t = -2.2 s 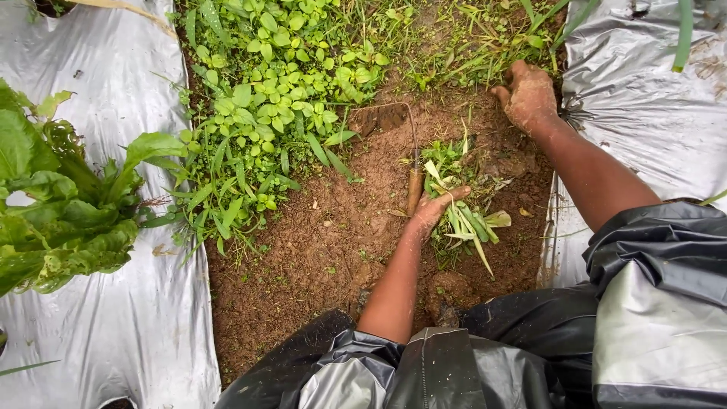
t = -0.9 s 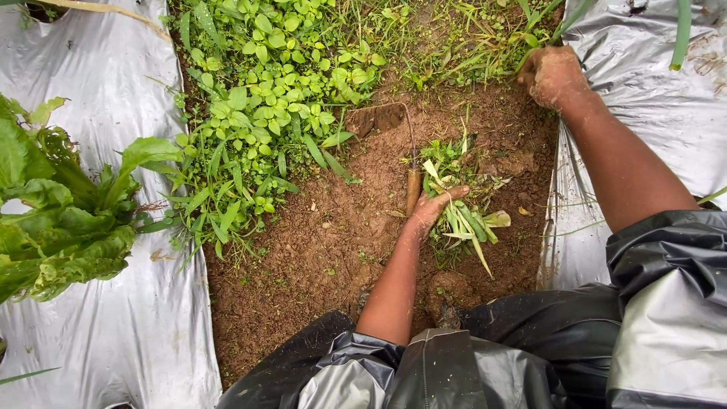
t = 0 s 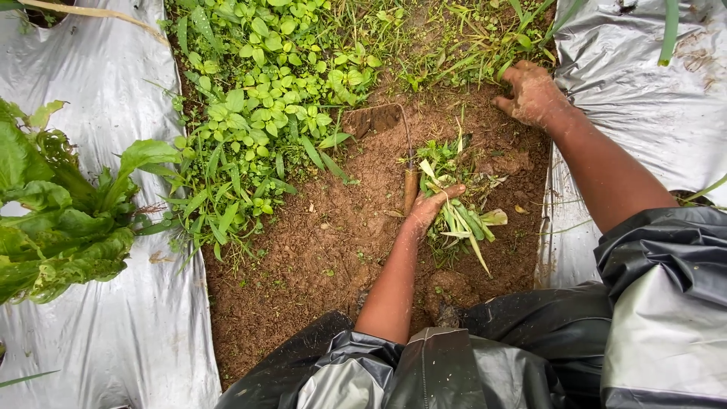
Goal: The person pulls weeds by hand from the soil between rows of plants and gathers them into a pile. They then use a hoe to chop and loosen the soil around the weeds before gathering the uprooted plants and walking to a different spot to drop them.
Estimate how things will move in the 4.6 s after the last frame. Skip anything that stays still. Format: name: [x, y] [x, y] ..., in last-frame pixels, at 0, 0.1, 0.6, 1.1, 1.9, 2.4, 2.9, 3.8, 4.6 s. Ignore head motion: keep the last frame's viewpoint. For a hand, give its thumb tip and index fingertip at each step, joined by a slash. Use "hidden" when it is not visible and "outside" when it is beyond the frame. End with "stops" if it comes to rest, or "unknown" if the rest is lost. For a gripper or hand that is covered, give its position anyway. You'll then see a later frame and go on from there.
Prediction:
right hand: [495, 101]/[500, 75] [495, 94]/[501, 82] [481, 117]/[495, 85] [531, 54]/[536, 44] [486, 99]/[484, 86] [492, 103]/[481, 90] [488, 84]/[488, 77] [454, 113]/[460, 97] [466, 104]/[471, 94]

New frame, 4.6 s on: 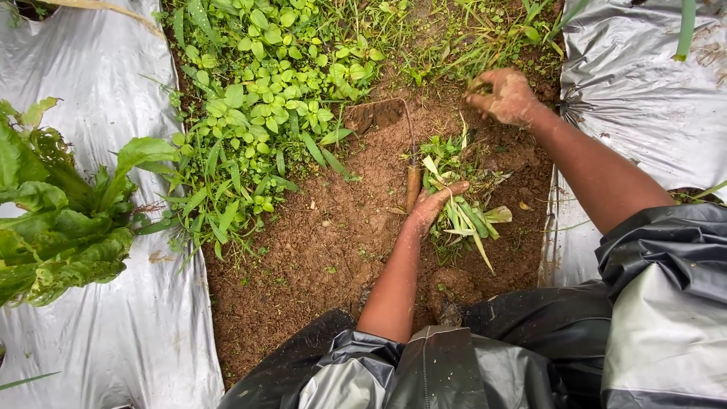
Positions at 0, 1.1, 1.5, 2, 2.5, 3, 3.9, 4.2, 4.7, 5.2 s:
right hand: [466, 97]/[471, 88] [467, 94]/[483, 76] [518, 66]/[522, 49] [503, 86]/[507, 78] [494, 74]/[505, 45] [514, 73]/[513, 59] [511, 56]/[514, 52] [474, 104]/[471, 89] [496, 80]/[504, 59] [491, 75]/[492, 56]

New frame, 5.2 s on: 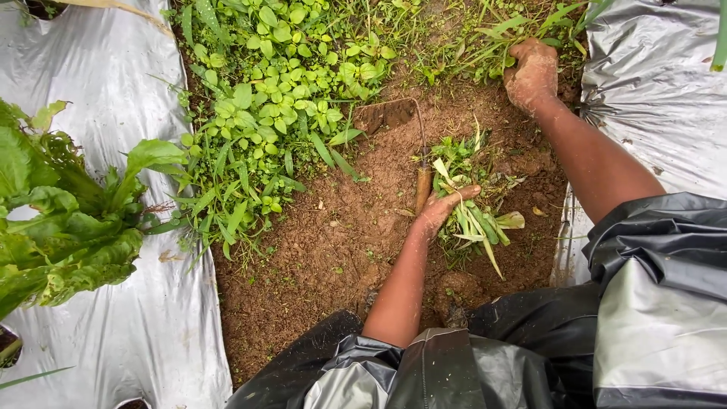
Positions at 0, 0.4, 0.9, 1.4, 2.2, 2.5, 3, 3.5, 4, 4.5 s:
right hand: [509, 73]/[511, 53] [509, 125]/[511, 121] [510, 63]/[524, 32] [509, 80]/[507, 72] [510, 59]/[508, 51] [498, 112]/[497, 105] [493, 81]/[502, 44] [492, 87]/[506, 78] [480, 89]/[500, 52] [498, 55]/[508, 40]

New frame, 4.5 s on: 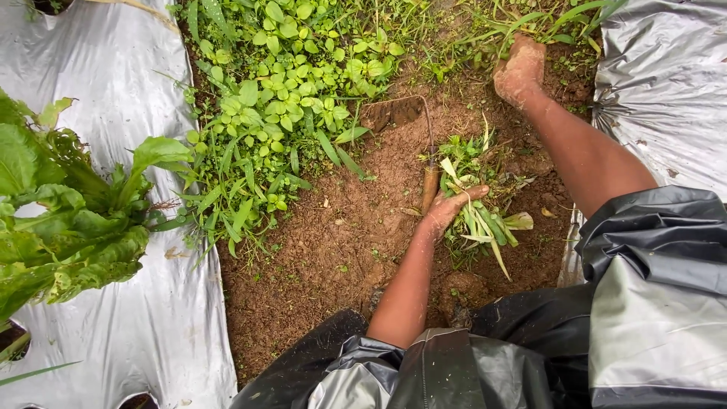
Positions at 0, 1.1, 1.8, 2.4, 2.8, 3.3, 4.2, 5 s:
left hand: [482, 187]/[482, 181] [480, 189]/[484, 185] [480, 188]/[484, 187] [483, 191]/[479, 183] [486, 191]/[471, 181] [487, 188]/[465, 183] [485, 188]/[454, 181] [484, 190]/[474, 182]
right hand: [507, 53]/[518, 38] [490, 91]/[505, 87] [508, 48]/[503, 47] [494, 89]/[516, 70] [487, 82]/[489, 51] [487, 120]/[490, 113] [507, 32]/[534, 18] [487, 102]/[473, 86]

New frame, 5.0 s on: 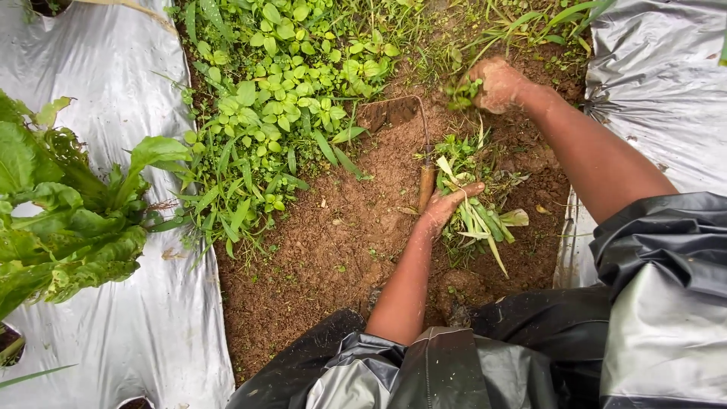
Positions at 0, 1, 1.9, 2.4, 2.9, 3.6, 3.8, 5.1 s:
small hand hoe with wooden handle: [423, 132] [423, 132] [422, 124] [469, 33] [554, 56] [532, 47] [519, 58] [494, 97]
bunch of pulled green weeds: [475, 198] [474, 196] [483, 210] [481, 200] [459, 171] [455, 180] stops
left hand: [479, 184]/[469, 178] [471, 181]/[445, 178] [490, 194]/[474, 198] [493, 198]/[456, 164] [432, 189]/[453, 138] [413, 208]/[460, 159] [413, 206]/[460, 157] [449, 188]/[458, 162]
right hand: [480, 100]/[466, 85] [487, 159]/[487, 161] [420, 150]/[428, 147] [471, 48]/[475, 38] [567, 46]/[551, 72] [549, 40]/[527, 59] [539, 44]/[518, 58] [510, 87]/[503, 112]

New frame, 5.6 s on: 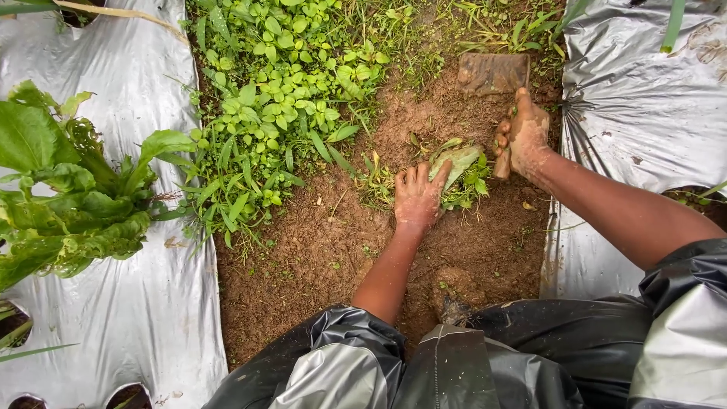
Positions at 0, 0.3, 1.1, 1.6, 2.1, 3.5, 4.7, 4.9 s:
small hand hoe with wooden handle: [509, 92] [492, 118] [467, 157] [452, 150] [506, 34] [490, 24] [456, 41] [458, 42]
left hand: [441, 200]/[444, 163] [438, 200]/[446, 164] [418, 193]/[448, 162] [417, 193]/[447, 160] [407, 209]/[447, 157] stops
right hand: [516, 93]/[507, 111] [505, 121]/[495, 138] [474, 157]/[468, 176] [470, 149]/[460, 164] [520, 35]/[508, 58] [501, 19]/[484, 37] [471, 37]/[469, 57] [472, 35]/[478, 51]

